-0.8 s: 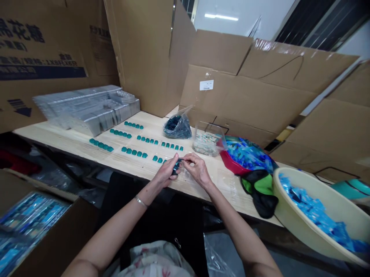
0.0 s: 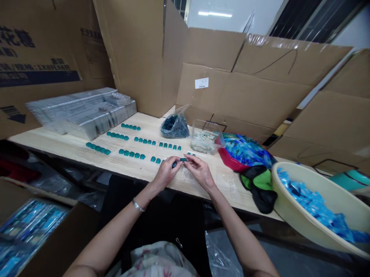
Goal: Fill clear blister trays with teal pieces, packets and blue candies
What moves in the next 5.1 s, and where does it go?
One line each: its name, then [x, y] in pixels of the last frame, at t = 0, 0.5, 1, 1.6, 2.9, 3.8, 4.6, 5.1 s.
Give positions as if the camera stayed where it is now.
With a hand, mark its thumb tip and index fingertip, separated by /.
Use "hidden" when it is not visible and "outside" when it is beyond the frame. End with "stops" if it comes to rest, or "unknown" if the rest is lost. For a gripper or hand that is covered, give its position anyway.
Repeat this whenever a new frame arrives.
teal plastic piece: [183, 159] [184, 160] [185, 161] [184, 165] [197, 157] stops
left hand: [182, 163]/[183, 162] [183, 164]/[184, 161] [183, 163]/[183, 163] [182, 166]/[182, 164] [177, 158]/[180, 162] [181, 153]/[188, 163] [186, 158]/[185, 160] [186, 161]/[186, 160]
right hand: [186, 163]/[184, 157] [186, 165]/[184, 160] [188, 165]/[184, 161] [188, 168]/[182, 165] [200, 158]/[195, 158] [181, 164]/[178, 163] [189, 162]/[185, 156] [191, 162]/[186, 156]

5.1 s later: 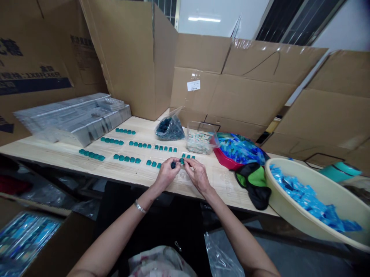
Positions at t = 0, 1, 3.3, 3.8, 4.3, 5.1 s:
teal plastic piece: [182, 162] [202, 158] [198, 160] stops
teal plastic piece: hidden hidden hidden [178, 172] [184, 166] [178, 167]
handful of teal pieces: [173, 165] [171, 169] [180, 173] [174, 170] [172, 171] [170, 171]
left hand: [181, 163]/[181, 162] [180, 168]/[180, 168] [181, 162]/[184, 162] [173, 159]/[174, 162] [182, 169]/[182, 167] [179, 170]/[180, 167]
right hand: [186, 164]/[181, 159] [203, 159]/[201, 156] [230, 179]/[226, 175] [182, 177]/[181, 174] [187, 168]/[187, 165] [183, 170]/[180, 169]

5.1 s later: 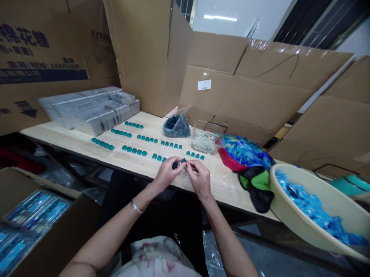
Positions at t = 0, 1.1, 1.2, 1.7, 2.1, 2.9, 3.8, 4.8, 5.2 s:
teal plastic piece: [183, 161] [198, 166] [209, 159] stops
handful of teal pieces: [175, 165] [180, 171] [177, 170] [173, 171] [176, 168] [180, 174] hidden [170, 169] [174, 165]
left hand: [184, 164]/[185, 162] [188, 172]/[188, 168] [187, 171]/[187, 167] [180, 159]/[182, 162] [174, 154]/[183, 160] [187, 164]/[189, 160] [185, 170]/[186, 166] [171, 158]/[175, 159] [177, 156]/[175, 158]
right hand: [188, 165]/[185, 163] [201, 167]/[200, 164] [208, 161]/[208, 158] [208, 160]/[207, 159] [196, 161]/[193, 159] [187, 164]/[185, 165] [188, 170]/[187, 166] [183, 172]/[182, 167] [181, 169]/[181, 166]

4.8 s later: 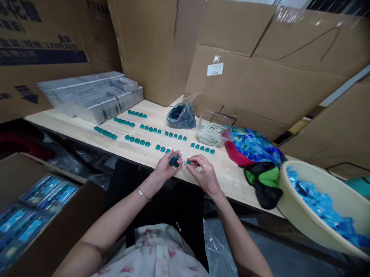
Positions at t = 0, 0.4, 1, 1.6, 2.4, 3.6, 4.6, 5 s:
teal plastic piece: hidden [183, 158] [192, 157] [194, 163] [195, 164] hidden [194, 163] [194, 163]
handful of teal pieces: [174, 161] [178, 157] [178, 159] [181, 171] hidden [181, 162] [182, 175] [179, 167]
left hand: [175, 150]/[179, 151] [182, 148]/[180, 150] [191, 159]/[190, 156] [192, 163]/[191, 164] [190, 171]/[190, 172] [192, 160]/[190, 162] [191, 167]/[193, 169] [183, 156]/[188, 158]
right hand: [187, 165]/[186, 160] [185, 162]/[185, 159] [195, 159]/[195, 154] [197, 163]/[197, 161] [193, 165]/[193, 164] [197, 162]/[199, 158] [202, 166]/[198, 167] [201, 168]/[197, 165]

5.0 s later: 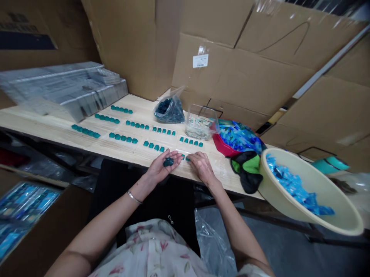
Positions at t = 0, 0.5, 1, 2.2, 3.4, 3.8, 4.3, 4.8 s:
teal plastic piece: hidden [176, 157] [182, 150] [196, 157] hidden hidden hidden hidden
teal plastic piece: hidden hidden hidden hidden [186, 153] [188, 155] [190, 158] [192, 162]
handful of teal pieces: [168, 162] [173, 161] [172, 156] hidden hidden hidden hidden hidden
left hand: [171, 150]/[176, 152] [173, 145]/[182, 149] [183, 153]/[183, 150] [182, 171]/[184, 171] [185, 159]/[185, 152] [189, 158]/[192, 152] [189, 161]/[192, 155] [191, 163]/[193, 160]
right hand: [189, 161]/[186, 158] [180, 157]/[175, 156] [186, 154]/[184, 152] [200, 159]/[197, 158] [189, 155]/[188, 152] [191, 158]/[190, 153] [193, 160]/[192, 157] [196, 162]/[194, 158]

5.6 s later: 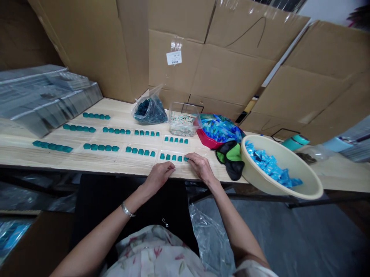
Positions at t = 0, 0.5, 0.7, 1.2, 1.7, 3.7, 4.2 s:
teal plastic piece: hidden [161, 163] [164, 161] [166, 160] [174, 157] [207, 152] [207, 152]
left hand: [175, 170]/[176, 170] [160, 148]/[170, 150] [162, 147]/[173, 149] [166, 146]/[174, 150] [172, 160]/[174, 154] [156, 110]/[155, 106] [158, 115]/[158, 112]
right hand: [189, 160]/[183, 158] [179, 161]/[176, 157] [169, 163]/[163, 159] [172, 162]/[167, 161] [179, 159]/[177, 158] [200, 167]/[194, 160] unknown

